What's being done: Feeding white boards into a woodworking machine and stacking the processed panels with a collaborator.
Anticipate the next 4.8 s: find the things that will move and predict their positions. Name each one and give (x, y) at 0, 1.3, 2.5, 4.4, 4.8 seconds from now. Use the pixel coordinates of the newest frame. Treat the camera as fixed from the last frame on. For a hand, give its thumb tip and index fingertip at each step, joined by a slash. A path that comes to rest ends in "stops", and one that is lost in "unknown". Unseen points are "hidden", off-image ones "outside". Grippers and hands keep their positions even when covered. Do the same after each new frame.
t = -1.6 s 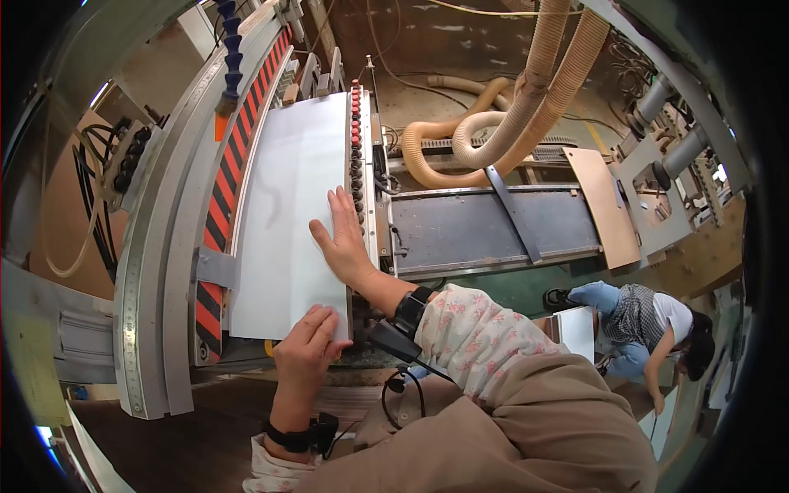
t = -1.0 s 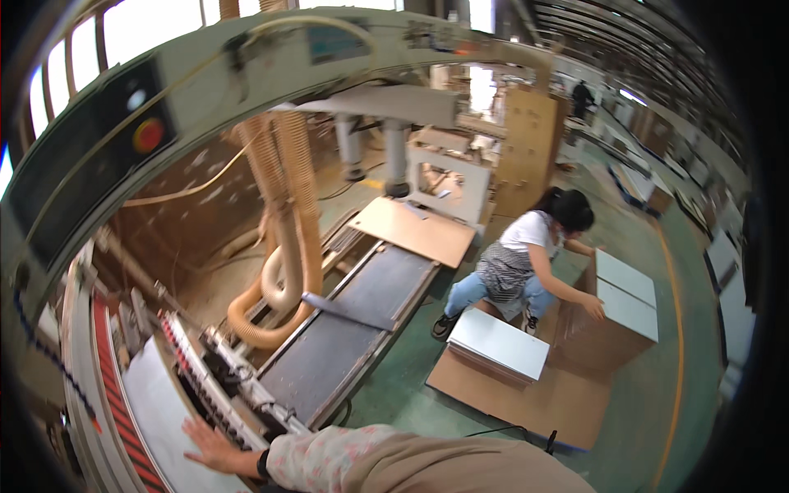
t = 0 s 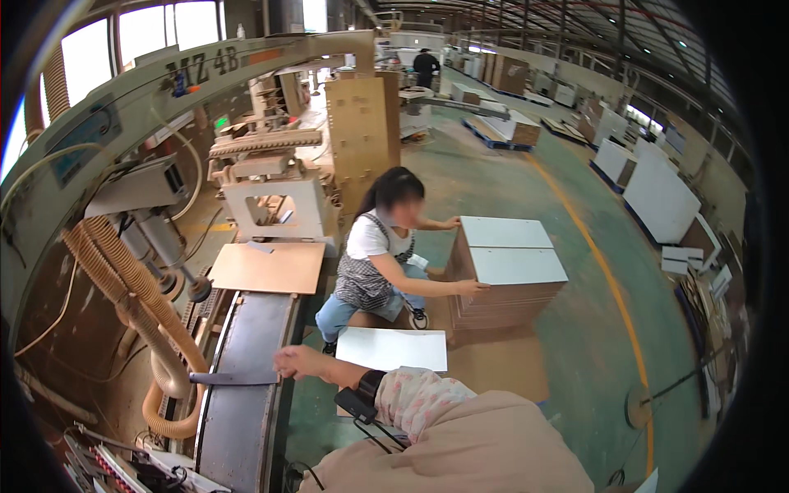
bundle of white boards: hidden hidden outside (256, 380) (314, 351)
right hand: (279, 363)/(274, 362) (232, 396)/(219, 376) outside (284, 401)/(282, 403) (339, 358)/(336, 356)

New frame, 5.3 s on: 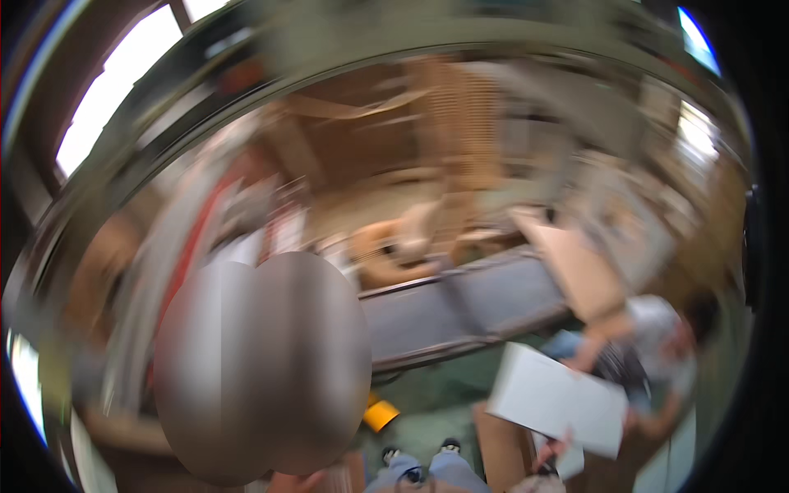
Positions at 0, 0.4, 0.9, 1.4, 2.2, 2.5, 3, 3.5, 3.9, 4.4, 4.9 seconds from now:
white board: (234, 271) (211, 328) stops
bundle of white boards: (557, 399) hidden hidden hidden hidden hidden hidden (637, 452) (637, 452) (637, 452) hidden
bundle of white boards: hidden hidden outside hidden hidden hidden hidden outside outside (298, 416) (245, 401)
left hand: (326, 476)/(317, 475) outside unknown
right hand: (561, 426)/(556, 418) (446, 373)/(444, 364) outside outside outside unknown

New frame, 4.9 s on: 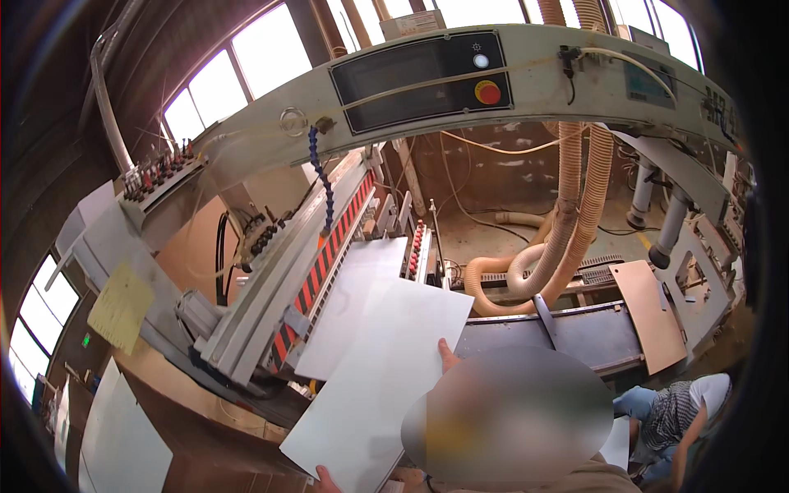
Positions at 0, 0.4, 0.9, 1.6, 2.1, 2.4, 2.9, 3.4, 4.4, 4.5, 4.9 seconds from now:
bundle of white boards: (376, 388) (365, 323) (357, 304) (359, 308) (368, 302) (363, 299) (382, 291) (358, 305) stops
left hand: (320, 467)/(334, 464) (322, 410)/(332, 414) (321, 380)/(324, 383) (309, 380)/(320, 386) (374, 399)/(339, 389) (373, 388)/(339, 383) (380, 387)/(347, 376) outside outside outside outside
right hand: (445, 339)/(432, 344) (397, 307)/(416, 300) (382, 283)/(402, 277) (391, 308)/(397, 303) (397, 304)/(408, 297) (409, 252)/(414, 247) (403, 254)/(412, 242) (376, 311)/(370, 300) outside outside outside

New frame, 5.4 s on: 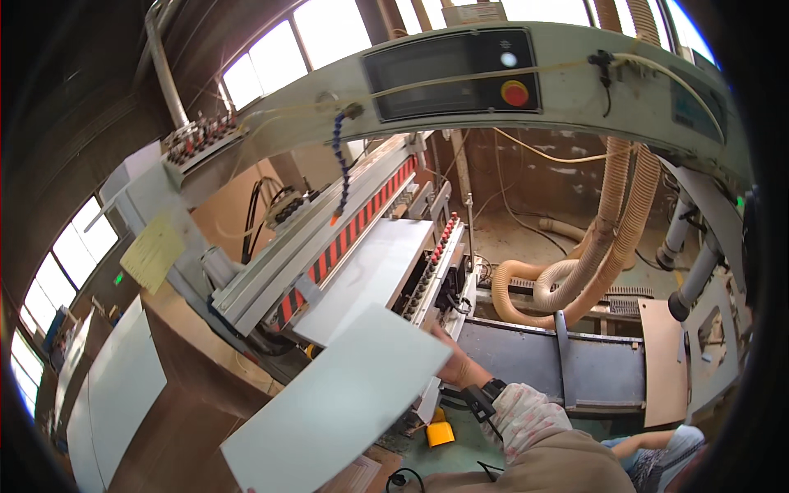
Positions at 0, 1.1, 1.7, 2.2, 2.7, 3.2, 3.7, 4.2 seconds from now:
white board: (339, 404) (369, 267) (372, 272) (347, 287) (354, 287) (374, 279) stops
left hand: outside/(254, 492) (331, 354)/(315, 347) (322, 363)/(316, 353) (305, 358)/(310, 352) (176, 348)/(184, 338) (214, 417)/(219, 402) unknown
right hand: (430, 330)/(405, 343) (381, 291)/(402, 280) (371, 303)/(395, 294) (379, 294)/(403, 286) (378, 296)/(401, 288) (408, 317)/(421, 310) (553, 391)/(546, 396) (524, 376)/(516, 379)

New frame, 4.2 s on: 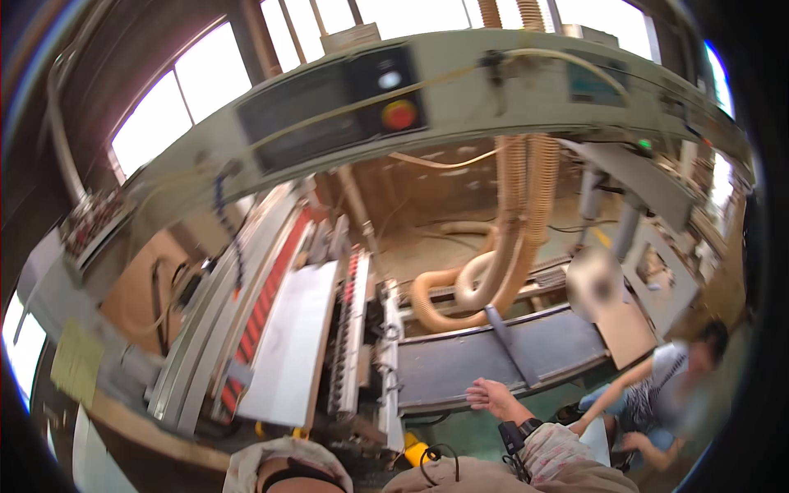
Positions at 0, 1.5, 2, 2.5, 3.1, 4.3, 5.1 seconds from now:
bundle of white boards: hidden (328, 332) (328, 332) (328, 332) (336, 327) (601, 411) hidden
white board: (292, 345) (292, 333) (297, 332) (280, 321) (286, 312) hidden (285, 361)
right hand: (476, 381)/(469, 386) (386, 407)/(380, 411) (353, 391)/(346, 394) (336, 368)/(326, 374) (314, 351)/(316, 356) (581, 440)/(571, 440) (431, 431)/(427, 433)

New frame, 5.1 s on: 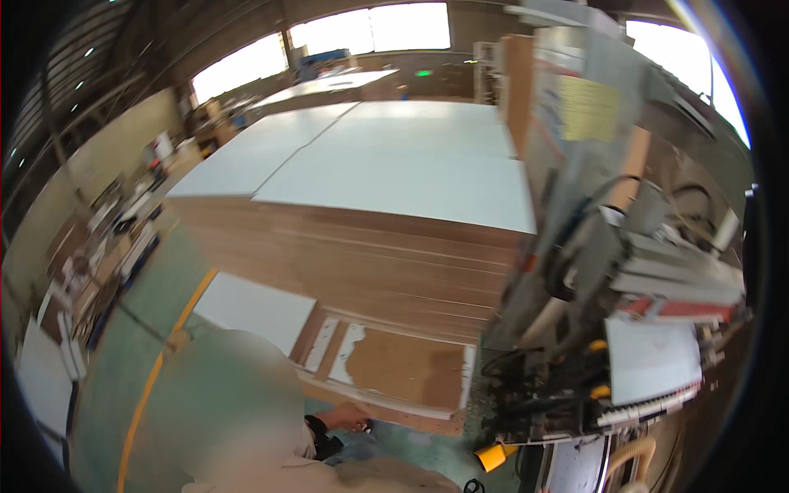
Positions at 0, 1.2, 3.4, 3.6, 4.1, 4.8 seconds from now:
bundle of white boards: (256, 311) (250, 316) (655, 378) (661, 353) stops
left hand: (361, 416)/(359, 422) (192, 314)/(187, 322) (575, 374)/(566, 366) (592, 360)/(585, 359) (591, 340)/(586, 344) (593, 353)/(595, 339)
right hand: outside/(548, 487) (287, 362)/(293, 364) (655, 398)/(654, 401) (664, 374)/(663, 390) (674, 380)/(668, 382) (650, 389)/(646, 393)

